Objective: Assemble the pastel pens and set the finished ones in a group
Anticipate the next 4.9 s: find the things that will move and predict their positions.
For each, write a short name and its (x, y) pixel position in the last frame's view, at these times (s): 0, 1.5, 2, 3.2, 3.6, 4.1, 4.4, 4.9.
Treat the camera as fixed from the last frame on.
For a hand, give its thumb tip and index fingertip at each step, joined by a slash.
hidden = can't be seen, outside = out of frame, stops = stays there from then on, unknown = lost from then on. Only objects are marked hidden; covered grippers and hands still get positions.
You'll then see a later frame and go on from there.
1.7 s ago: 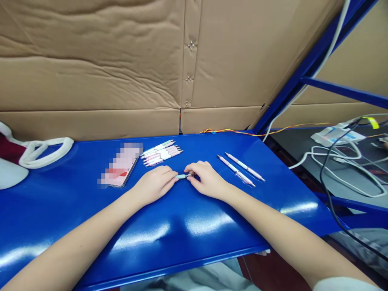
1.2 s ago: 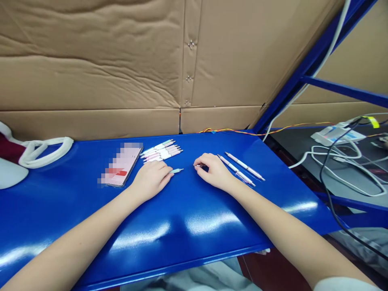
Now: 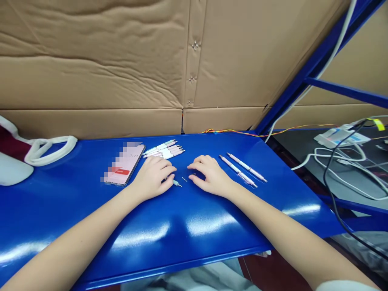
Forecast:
mint green and white pen: (176, 183) (177, 175) stops
right hand: (190, 177)/(187, 170) (191, 172)/(190, 175) (193, 170)/(191, 174) (196, 177)/(194, 179) (189, 176)/(189, 177) (189, 176)/(185, 177) (187, 175)/(183, 174) (187, 175)/(187, 176)

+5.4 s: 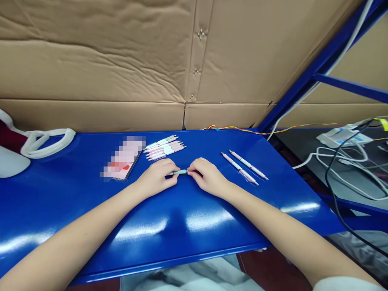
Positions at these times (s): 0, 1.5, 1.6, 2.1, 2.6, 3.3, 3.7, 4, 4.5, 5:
mint green and white pen: (179, 172) (181, 173) (180, 173) (180, 174) (180, 174) (183, 164) (185, 167) (185, 167) (187, 170) (233, 182)
left hand: (177, 174)/(181, 173) (179, 175)/(184, 174) (178, 176)/(183, 174) (178, 177)/(184, 175) (178, 177)/(183, 175) (175, 169)/(177, 167) (176, 170)/(178, 169) (176, 171)/(179, 168) (185, 184)/(185, 174) (163, 158)/(162, 154)
right hand: (190, 171)/(190, 175) (187, 174)/(189, 177) (188, 175)/(189, 177) (187, 179)/(188, 171) (189, 175)/(190, 177) (196, 163)/(194, 165) (198, 161)/(200, 168) (198, 161)/(201, 169) (201, 154)/(205, 164) (214, 155)/(218, 157)

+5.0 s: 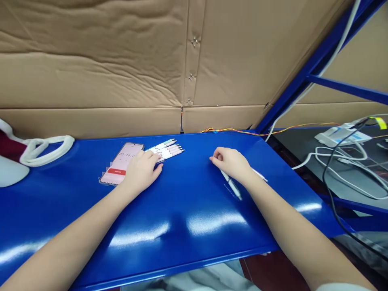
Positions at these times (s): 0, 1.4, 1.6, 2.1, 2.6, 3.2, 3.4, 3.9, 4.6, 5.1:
mint green and white pen: (231, 185) (239, 175) stops
pink and white pen: (166, 156) (179, 172) (177, 176) (176, 180) (174, 182) (174, 183) (174, 183) (172, 181) (173, 179) (166, 176)
left hand: (161, 163)/(160, 159) (168, 175)/(169, 179) (167, 178)/(169, 182) (172, 184)/(173, 182) (171, 185)/(172, 185) (172, 185)/(173, 184) (172, 185)/(172, 185) (170, 182)/(170, 182) (171, 181)/(171, 180) (167, 178)/(167, 173)
right hand: (212, 158)/(216, 160) (191, 164)/(197, 176) (191, 170)/(195, 178) (186, 174)/(189, 185) (186, 181)/(185, 184) (185, 181)/(184, 182) (186, 184)/(184, 182) (189, 181)/(189, 181) (188, 177)/(186, 176) (188, 178)/(187, 178)

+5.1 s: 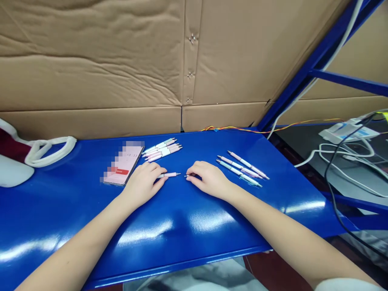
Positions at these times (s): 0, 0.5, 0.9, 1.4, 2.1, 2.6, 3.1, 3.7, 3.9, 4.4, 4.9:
pink and white pen: (167, 175) (157, 173) (157, 173) (160, 173) (167, 173) (169, 176) (170, 177) (168, 175) (170, 177) stops
small metal pen spring: (185, 175) (179, 184) (179, 181) (180, 184) (188, 169) (187, 172) (187, 172) (184, 170) (187, 173) (187, 174) hidden
silver pen tip cone: (187, 176) (182, 184) (191, 176) hidden hidden hidden hidden hidden (194, 173) (192, 174) (190, 175)
left hand: (168, 177)/(168, 172) (177, 184)/(178, 184) (176, 183)/(176, 183) (160, 175)/(159, 169) (164, 177)/(164, 175) (165, 180)/(166, 177) (166, 181)/(167, 178) (165, 180)/(165, 176) (165, 181)/(166, 177) (166, 182)/(168, 179) (167, 183)/(169, 180)
right hand: (188, 177)/(187, 176) (180, 186)/(180, 185) (191, 177)/(190, 176) (183, 182)/(181, 183) (193, 169)/(192, 172) (192, 171)/(190, 174) (191, 177)/(185, 168) (198, 177)/(196, 180) (197, 174)/(194, 175) (193, 175)/(191, 177) (192, 176)/(190, 177)

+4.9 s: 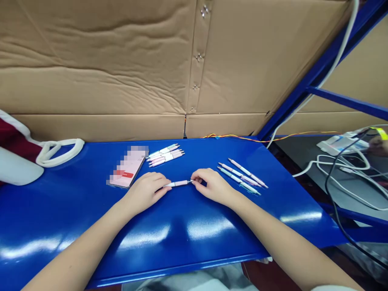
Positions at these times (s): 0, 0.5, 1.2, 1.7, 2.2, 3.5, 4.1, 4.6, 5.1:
pink and white pen: (174, 184) (176, 186) (176, 186) (176, 186) (177, 186) hidden (229, 183) stops
pink and white pen: (167, 160) (167, 160) (167, 160) (167, 160) (167, 160) (171, 168) (179, 179) (179, 182) (177, 207)
left hand: (170, 188)/(171, 185) (172, 190)/(173, 187) (171, 189)/(173, 186) (172, 189)/(173, 186) (172, 190)/(173, 187) (161, 174)/(162, 173) (169, 183)/(168, 180) (169, 183)/(170, 181) (174, 184)/(174, 186)
right hand: (194, 182)/(192, 183) (192, 182)/(190, 186) (191, 184)/(190, 185) (190, 186)/(189, 184) (190, 185)/(190, 187) (208, 164)/(209, 161) (195, 175)/(193, 178) (192, 183)/(194, 186) (189, 188)/(193, 190)

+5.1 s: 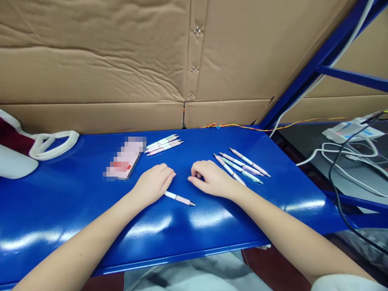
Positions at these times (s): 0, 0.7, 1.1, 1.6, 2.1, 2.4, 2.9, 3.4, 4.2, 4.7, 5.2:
pink and white pen: (176, 197) (181, 180) (178, 181) (179, 180) (180, 179) (178, 179) (176, 179) (173, 170) (160, 170) (165, 169) (169, 170)
small metal pen spring: hidden hidden hidden hidden hidden hidden hidden (190, 171) (183, 178) (181, 178) (188, 167)
silver pen tip cone: (192, 204) hidden hidden (189, 179) (189, 178) (188, 178) (191, 177) (193, 172) (191, 174) stops
left hand: (174, 175)/(174, 177) (179, 182)/(179, 181) (177, 185)/(180, 183) (177, 184)/(178, 183) (177, 182)/(179, 180) (176, 182)/(179, 180) (174, 180)/(178, 180) (172, 172)/(175, 167) (180, 181)/(180, 179) (164, 171)/(164, 168) (166, 172)/(166, 171)
right hand: (189, 179)/(193, 180) (186, 179)/(189, 183) (186, 178)/(187, 180) (188, 179)/(189, 182) (187, 180)/(188, 179) (187, 179)/(189, 181) (191, 178)/(191, 178) (193, 172)/(193, 172) (192, 178)/(191, 173) (184, 177)/(183, 178) (194, 167)/(193, 170)

